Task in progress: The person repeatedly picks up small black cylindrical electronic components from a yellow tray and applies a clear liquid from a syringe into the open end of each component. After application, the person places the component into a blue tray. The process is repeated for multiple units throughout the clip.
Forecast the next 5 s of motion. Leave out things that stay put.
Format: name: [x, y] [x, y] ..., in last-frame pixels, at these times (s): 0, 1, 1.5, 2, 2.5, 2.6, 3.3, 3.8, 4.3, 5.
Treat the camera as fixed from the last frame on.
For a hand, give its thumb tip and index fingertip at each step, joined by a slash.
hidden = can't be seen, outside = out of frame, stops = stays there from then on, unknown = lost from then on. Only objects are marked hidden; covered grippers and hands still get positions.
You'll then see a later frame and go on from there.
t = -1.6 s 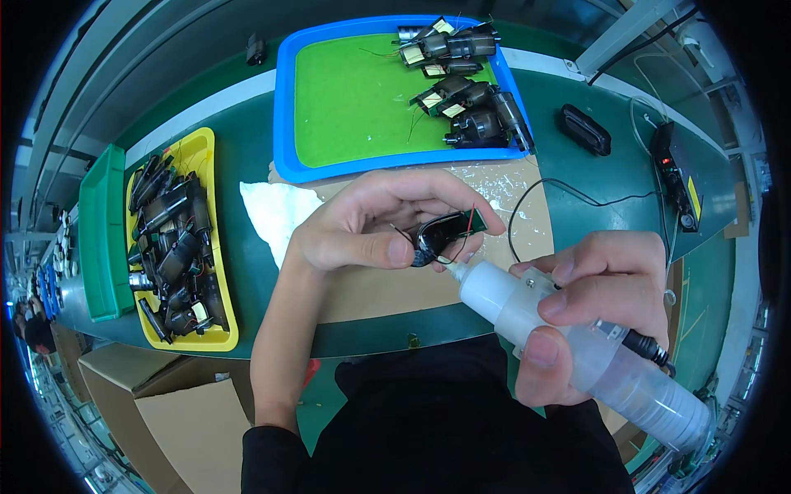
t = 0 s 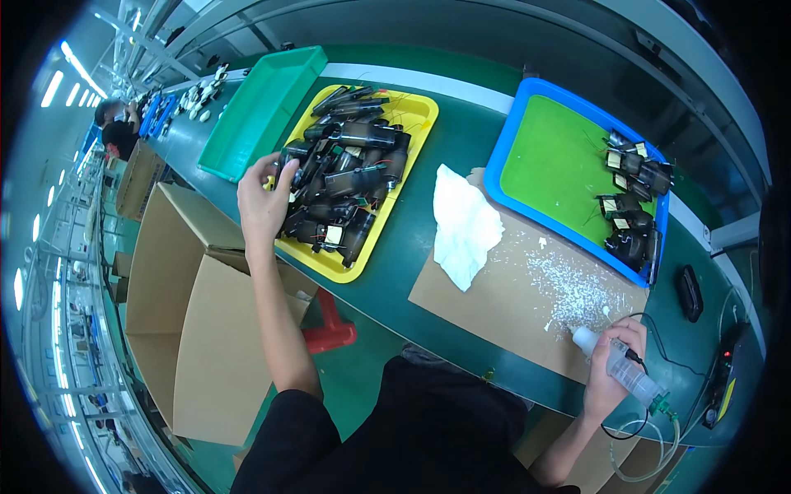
clear glue syringe: [618, 364] [608, 418] [583, 481] [623, 392] [613, 365] [613, 366] [620, 369] [630, 368] [665, 369] [652, 347]
white tissue: [463, 226] [538, 326] [545, 351] [458, 222] [423, 220] stops
black wired component: [584, 111] [584, 111] [584, 111] [584, 111] [614, 102] [618, 101] [643, 94] [593, 192] [597, 253] [584, 269]
left hand: [297, 161]/[281, 154] [511, 345]/[533, 310] [510, 364]/[536, 326] [459, 211]/[469, 200] [592, 109]/[568, 92] [590, 112]/[569, 99] [610, 99]/[608, 88] [585, 218]/[591, 185] [581, 239]/[613, 257] [551, 280]/[597, 285]
right hand: [603, 338]/[609, 336] [596, 405]/[608, 385] [550, 459]/[577, 448] [598, 359]/[613, 351] [591, 338]/[605, 330] [592, 338]/[606, 329] [592, 338]/[607, 331] [610, 327]/[622, 326] [670, 363]/[681, 350] [649, 345]/[665, 332]

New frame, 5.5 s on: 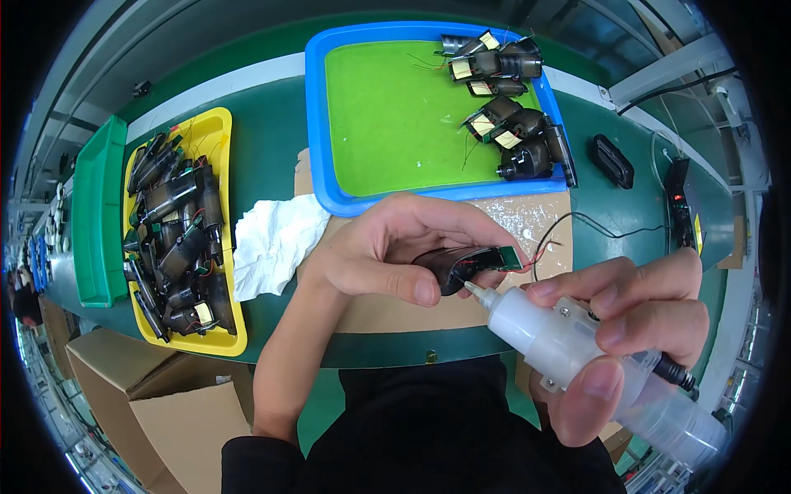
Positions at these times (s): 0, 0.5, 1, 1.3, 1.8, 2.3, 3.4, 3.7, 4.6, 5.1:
clear glue syringe: [602, 373] [596, 372] [595, 375] [595, 373] [594, 373] [574, 336] [541, 326] [540, 326] [607, 329] [637, 362]
black wired component: [460, 266] [457, 267] [455, 271] [453, 273] [454, 273] [393, 176] hidden hidden hidden hidden
black wired component: [492, 116] [492, 116] [492, 116] [492, 116] [492, 116] [492, 116] [497, 111] [477, 111] [419, 111] [434, 162]
left hand: [432, 314]/[504, 248] [427, 315]/[496, 253] [421, 322]/[500, 263] [423, 323]/[502, 266] [424, 324]/[502, 265] [416, 210]/[425, 135] [489, 124]/[477, 100] [473, 133]/[461, 98] [427, 143]/[416, 93] [438, 151]/[451, 117]
right hand: [584, 383]/[615, 325] [589, 385]/[611, 328] [593, 374]/[613, 327] [599, 380]/[615, 325] [598, 386]/[616, 335] [560, 312]/[568, 292] [496, 296]/[508, 284] [495, 296]/[506, 286] [569, 286]/[579, 275] [637, 354]/[641, 316]

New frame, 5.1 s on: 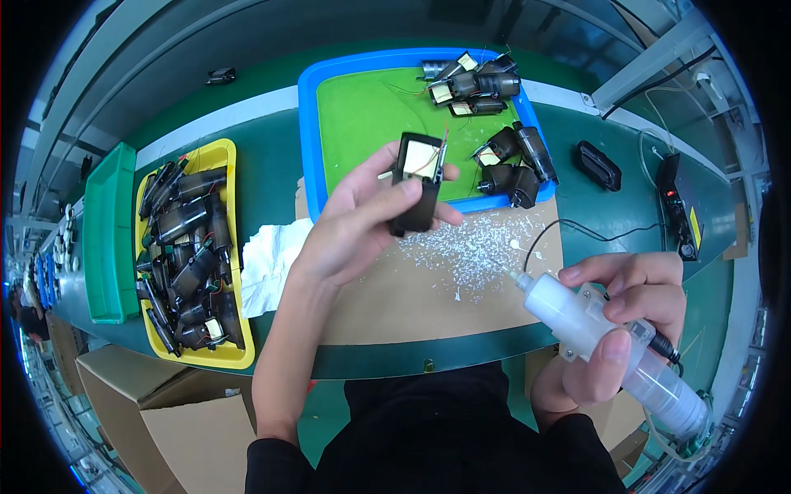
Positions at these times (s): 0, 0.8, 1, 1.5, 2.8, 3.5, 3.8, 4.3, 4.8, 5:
clear glue syringe: [612, 351] [567, 367] [562, 363] [557, 365] hidden [556, 365] [583, 368] [546, 299] [545, 310] [542, 312]
black wired component: [417, 183] [450, 276] [449, 278] [444, 281] [433, 285] [436, 282] [416, 224] [136, 278] hidden hidden
left hand: [416, 173]/[432, 140] [424, 321]/[483, 248] [427, 326]/[486, 254] [430, 335]/[487, 257] [420, 344]/[483, 272] [424, 340]/[484, 268] [439, 266]/[469, 187] [143, 246]/[126, 235] [162, 185]/[157, 170] [391, 169]/[392, 137]
right hand: [607, 341]/[616, 308] [568, 382]/[587, 335] [553, 380]/[578, 332] [527, 368]/[564, 332] unknown

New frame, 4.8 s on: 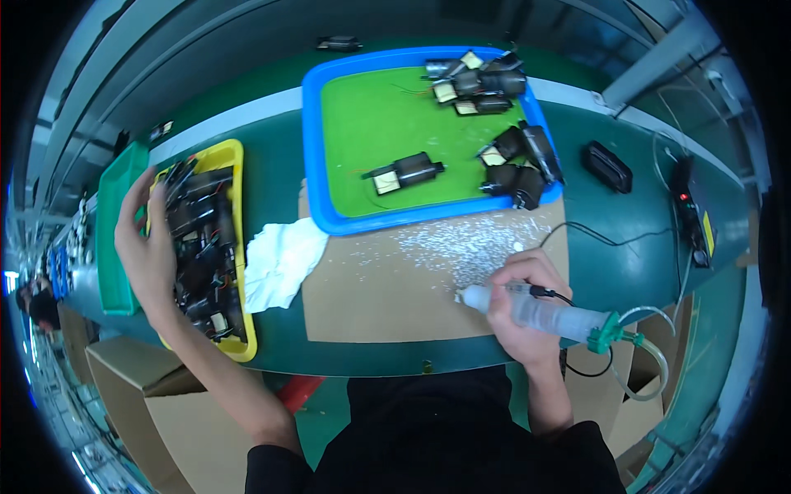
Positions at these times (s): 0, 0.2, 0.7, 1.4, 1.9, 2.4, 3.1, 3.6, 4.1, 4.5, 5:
clear glue syringe: [544, 316] [540, 319] [571, 328] [590, 366] [561, 360] [552, 355] [545, 366] [543, 369] stops
black wired component: [405, 173] [405, 173] [360, 120] [431, 214] [440, 261] [442, 263] [447, 271] stops
left hand: [168, 185]/[164, 170] [390, 170]/[391, 137] [334, 129]/[367, 102] [391, 198]/[459, 169] [405, 265]/[470, 234] [414, 275]/[472, 232] [414, 305]/[471, 237] [416, 304]/[469, 246] [414, 309]/[472, 256] [410, 311]/[470, 256] [409, 300]/[467, 243]
right hand: [494, 290]/[503, 282] [491, 293]/[501, 285] [520, 292]/[531, 282] [577, 354]/[600, 307] [539, 348]/[564, 305] [526, 345]/[553, 303] [502, 364]/[544, 318] [502, 371]/[545, 329] [520, 367]/[550, 329] [529, 374]/[556, 332] [554, 391]/[572, 336]

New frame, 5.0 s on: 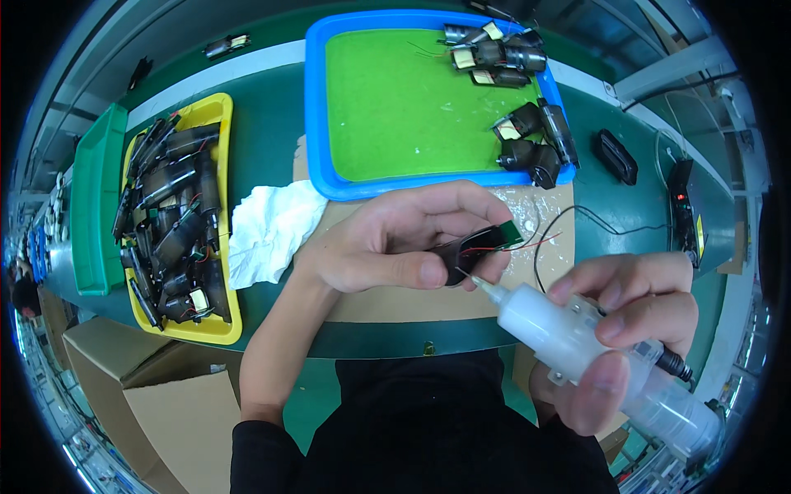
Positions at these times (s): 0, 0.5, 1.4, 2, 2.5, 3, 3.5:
clear glue syringe: [603, 364] [562, 280] [572, 299] [574, 308] [575, 297] [583, 257] [595, 201]
black wired component: [470, 252] [263, 178] hidden hidden hidden hidden hidden
black wired component: [226, 46] [226, 46] [293, 9] outside [423, 85] stops
black wired component: [494, 9] [494, 9] [494, 9] [494, 9] [504, 7] [521, 5] [448, 123]
left hand: [449, 280]/[498, 219] [285, 189]/[268, 121] [286, 38]/[295, 4] [341, 11]/outside [566, 44]/[568, 37] [499, 14]/outside [267, 295]/[238, 257]
right hand: [622, 383]/[623, 326] [535, 254]/[538, 251] [532, 268]/[544, 263] [535, 279]/[548, 271] [543, 274]/[551, 270] [574, 233]/[562, 237] [590, 190]/[572, 217]

